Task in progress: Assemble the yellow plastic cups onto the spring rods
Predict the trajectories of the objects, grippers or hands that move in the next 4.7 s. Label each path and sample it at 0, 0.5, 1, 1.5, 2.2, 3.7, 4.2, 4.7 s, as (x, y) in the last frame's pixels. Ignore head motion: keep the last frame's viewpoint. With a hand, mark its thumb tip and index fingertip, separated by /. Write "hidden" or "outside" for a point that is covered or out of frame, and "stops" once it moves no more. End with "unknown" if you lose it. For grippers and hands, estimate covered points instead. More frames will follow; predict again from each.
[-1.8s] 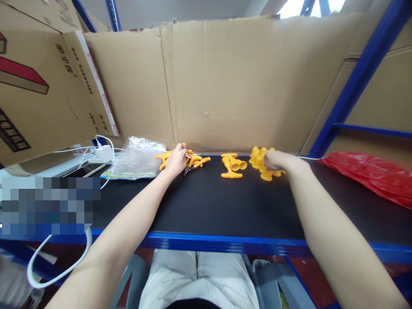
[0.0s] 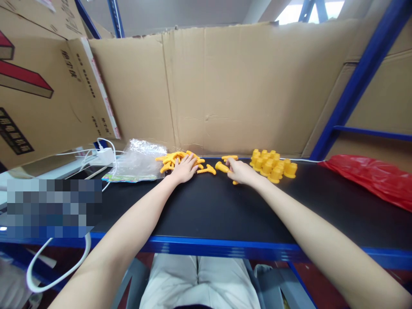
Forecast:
yellow plastic cup: (221, 167) (228, 148) (225, 154) (222, 157) (223, 164) (273, 143) (283, 161) (291, 176)
yellow T-handle spring rod: (235, 182) (223, 167) (207, 156) (204, 158) (209, 164) (199, 156) (191, 151) (189, 147)
left hand: (198, 165)/(198, 160) (215, 168)/(215, 156) (206, 161)/(206, 155) (202, 163)/(203, 157) (207, 168)/(206, 163) (195, 162)/(194, 158) (191, 160)/(194, 156) (193, 160)/(195, 151)
right hand: (231, 173)/(227, 166) (222, 159)/(223, 152) (220, 154)/(220, 156) (222, 160)/(222, 156) (222, 167)/(220, 164) (271, 144)/(277, 141) unknown

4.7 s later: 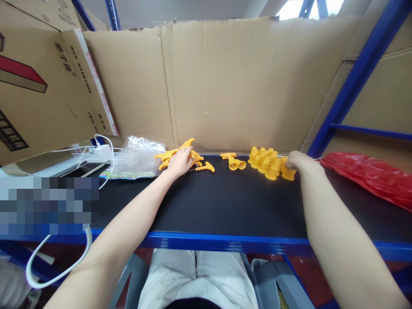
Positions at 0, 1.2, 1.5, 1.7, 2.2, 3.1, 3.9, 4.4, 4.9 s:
yellow plastic cup: (233, 165) (231, 165) (228, 163) (227, 166) (224, 165) (218, 162) (219, 165) (241, 155) hidden
yellow T-handle spring rod: (225, 157) (226, 156) (220, 161) (219, 164) (212, 160) (208, 162) (208, 165) (200, 153) (191, 152)
left hand: (192, 157)/(194, 148) (197, 164)/(197, 154) (197, 162)/(197, 154) (196, 162)/(195, 155) (211, 167)/(211, 154) (203, 167)/(204, 158) (202, 168)/(204, 160) (196, 160)/(195, 156) (190, 159)/(193, 156)
right hand: (288, 164)/(287, 163) (229, 167)/(228, 163) (228, 167)/(229, 162) (229, 168)/(229, 165) (221, 160)/(219, 160) (218, 166)/(217, 162) (218, 167)/(217, 165) (239, 158)/(241, 155) unknown

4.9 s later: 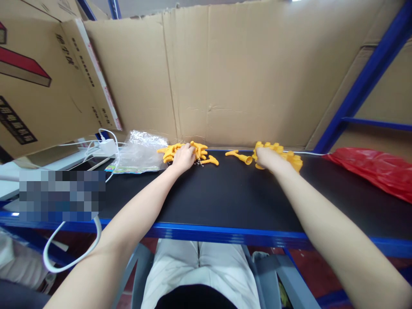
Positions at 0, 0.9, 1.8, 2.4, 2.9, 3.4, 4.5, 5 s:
yellow plastic cup: (246, 160) hidden (221, 163) (217, 160) (217, 159) (222, 145) (220, 151) (226, 155)
yellow T-handle spring rod: (232, 153) (228, 156) (233, 152) (236, 150) (233, 157) (230, 164) (208, 151) (212, 156)
left hand: (194, 154)/(196, 151) (201, 159)/(201, 152) (216, 166)/(218, 158) (213, 164)/(212, 159) (214, 163)/(214, 156) (218, 163)/(215, 140) (205, 154)/(206, 148) (206, 158)/(207, 152)

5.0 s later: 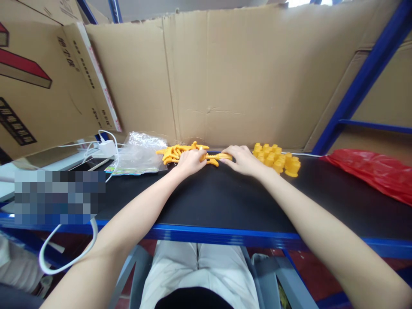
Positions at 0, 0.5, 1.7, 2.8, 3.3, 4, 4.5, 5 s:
yellow plastic cup: (225, 156) (222, 158) (248, 157) (248, 160) (249, 160) (245, 162) (229, 163) (227, 163)
yellow T-handle spring rod: (211, 157) (211, 159) (194, 148) hidden hidden hidden hidden hidden
yellow T-handle spring rod: hidden hidden hidden (203, 148) (204, 152) (200, 141) (195, 138) (197, 139)
left hand: (205, 159)/(207, 153) (208, 162)/(209, 157) (192, 155)/(198, 149) (196, 160)/(207, 148) (198, 161)/(207, 156) (193, 156)/(205, 145) (193, 152)/(201, 146) (196, 152)/(203, 148)
right hand: (222, 160)/(222, 156) (224, 159)/(222, 158) (248, 154)/(249, 152) (247, 163)/(246, 153) (247, 163)/(247, 154) (245, 159)/(246, 160) (228, 168)/(230, 164) (229, 167)/(226, 163)

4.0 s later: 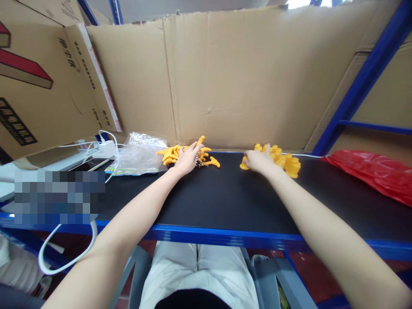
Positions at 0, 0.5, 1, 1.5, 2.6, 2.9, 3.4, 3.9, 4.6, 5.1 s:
yellow plastic cup: (245, 163) (229, 164) (227, 163) (220, 167) (224, 162) (224, 162) (223, 160) stops
yellow T-handle spring rod: (200, 142) (195, 138) (197, 140) (201, 148) (209, 162) (210, 161) (209, 163) stops
left hand: (193, 157)/(205, 145) (193, 153)/(201, 146) (196, 152)/(203, 149) (198, 158)/(204, 157) (206, 164)/(207, 156) (208, 162)/(209, 152) (205, 165)/(204, 159) stops
right hand: (245, 160)/(246, 161) (228, 169)/(230, 165) (229, 168)/(226, 164) (222, 172)/(218, 166) (226, 166)/(220, 160) (224, 167)/(219, 161) (225, 164)/(225, 160) (225, 161)/(225, 158) (225, 158)/(225, 165) (225, 168)/(224, 157)

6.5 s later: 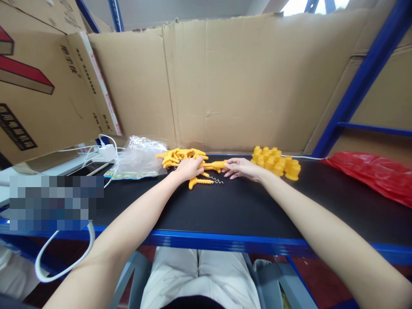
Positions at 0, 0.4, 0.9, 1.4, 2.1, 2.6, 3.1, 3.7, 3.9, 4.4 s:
yellow plastic cup: (219, 165) (219, 165) (220, 163) (219, 163) (242, 144) (246, 151) (250, 159) (250, 159) (250, 159) hidden
yellow T-handle spring rod: (207, 165) (206, 165) (207, 163) (207, 163) (225, 139) (238, 154) (242, 154) stops
yellow plastic cup: hidden hidden hidden hidden hidden hidden hidden hidden (259, 172) (240, 170)
left hand: (201, 168)/(201, 163) (202, 168)/(203, 162) (202, 167)/(202, 162) (204, 166)/(202, 161) (207, 162)/(207, 162) (209, 169)/(206, 173) (209, 171)/(207, 175) (209, 173)/(206, 174) (206, 179)/(202, 178) (201, 183)/(205, 180)
right hand: (224, 166)/(223, 165) (224, 162)/(224, 168) (224, 161)/(225, 166) (224, 161)/(226, 166) (243, 146)/(245, 145) (244, 161)/(243, 158) (236, 166)/(239, 166) (246, 161)/(246, 159) (254, 159)/(256, 156) (239, 173)/(237, 165)

